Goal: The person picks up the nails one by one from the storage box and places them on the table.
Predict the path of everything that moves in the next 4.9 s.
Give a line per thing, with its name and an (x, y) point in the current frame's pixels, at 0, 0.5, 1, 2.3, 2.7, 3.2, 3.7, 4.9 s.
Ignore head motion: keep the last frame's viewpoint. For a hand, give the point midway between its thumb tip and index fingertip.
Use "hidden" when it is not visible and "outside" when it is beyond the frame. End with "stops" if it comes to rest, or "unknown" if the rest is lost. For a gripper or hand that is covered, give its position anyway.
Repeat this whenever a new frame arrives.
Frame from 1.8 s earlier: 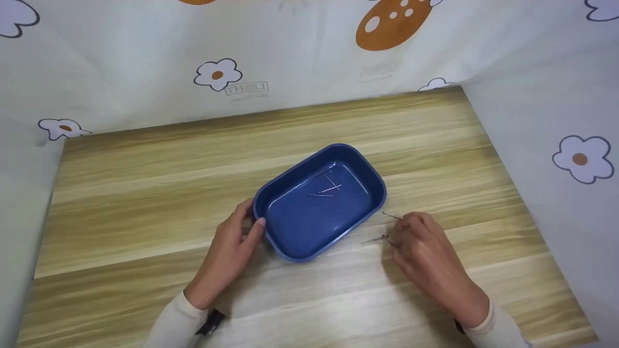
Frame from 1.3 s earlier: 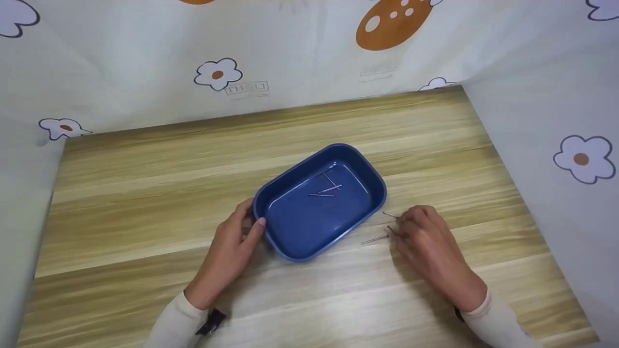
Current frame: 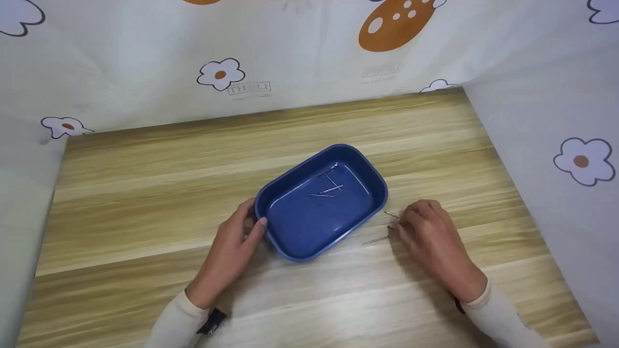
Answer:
metal nail: (332, 189) (332, 189) (332, 189) (332, 189) (332, 189) (332, 189) (331, 190) (348, 186)
right hand: (397, 228) (396, 212) (380, 204) (346, 195) (339, 193) (338, 189) (339, 183) (359, 191)

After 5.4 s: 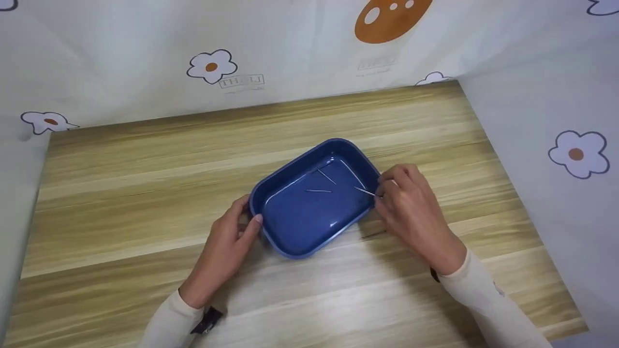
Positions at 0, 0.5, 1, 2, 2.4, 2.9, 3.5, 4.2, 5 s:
metal nail: (368, 192) (385, 209) (379, 234) (370, 254) stops
right hand: (379, 198) (393, 218) (390, 241) (375, 256) (381, 245) (389, 205) (381, 188) (369, 183) (367, 182)

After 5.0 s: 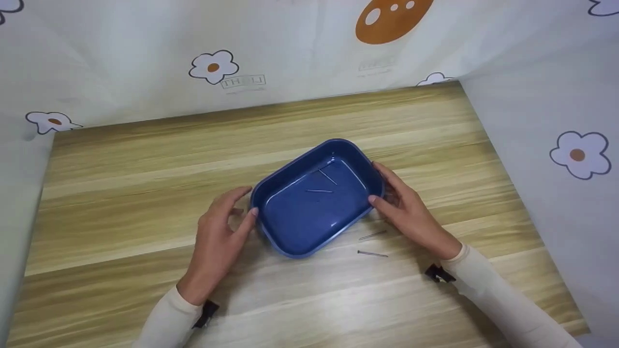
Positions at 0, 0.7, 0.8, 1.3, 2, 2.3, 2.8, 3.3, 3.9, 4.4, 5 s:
left hand: (251, 202) (280, 204) (283, 202) (293, 203) (287, 200) (288, 197) (291, 199) (298, 203) (313, 211) (322, 218) (311, 221)

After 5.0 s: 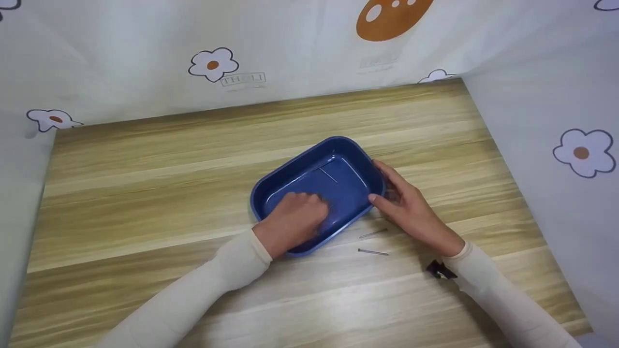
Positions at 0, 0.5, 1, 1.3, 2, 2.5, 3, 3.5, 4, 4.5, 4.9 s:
metal nail: hidden (323, 209) (314, 215) (307, 224) (282, 240) (273, 260) (279, 266) (290, 268) (297, 272) (301, 275) (301, 276)
left hand: (311, 219) (305, 214) (291, 221) (282, 230) (263, 247) (259, 265) (260, 270) (274, 267) (277, 268) stops

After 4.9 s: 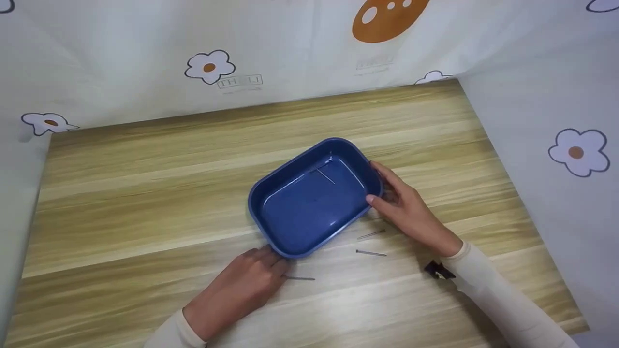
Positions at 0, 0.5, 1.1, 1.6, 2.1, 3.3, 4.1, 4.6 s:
left hand: (278, 271) (269, 269) (258, 259) (272, 238) (285, 220) (311, 204) (323, 189) (327, 185)

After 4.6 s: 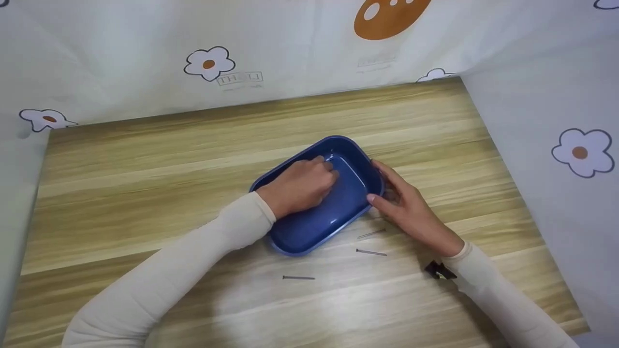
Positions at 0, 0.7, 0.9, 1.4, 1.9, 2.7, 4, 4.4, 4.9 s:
left hand: (327, 184) (326, 186) (326, 186) (326, 180) (329, 182) (336, 182) (342, 189) (332, 193) (315, 202)

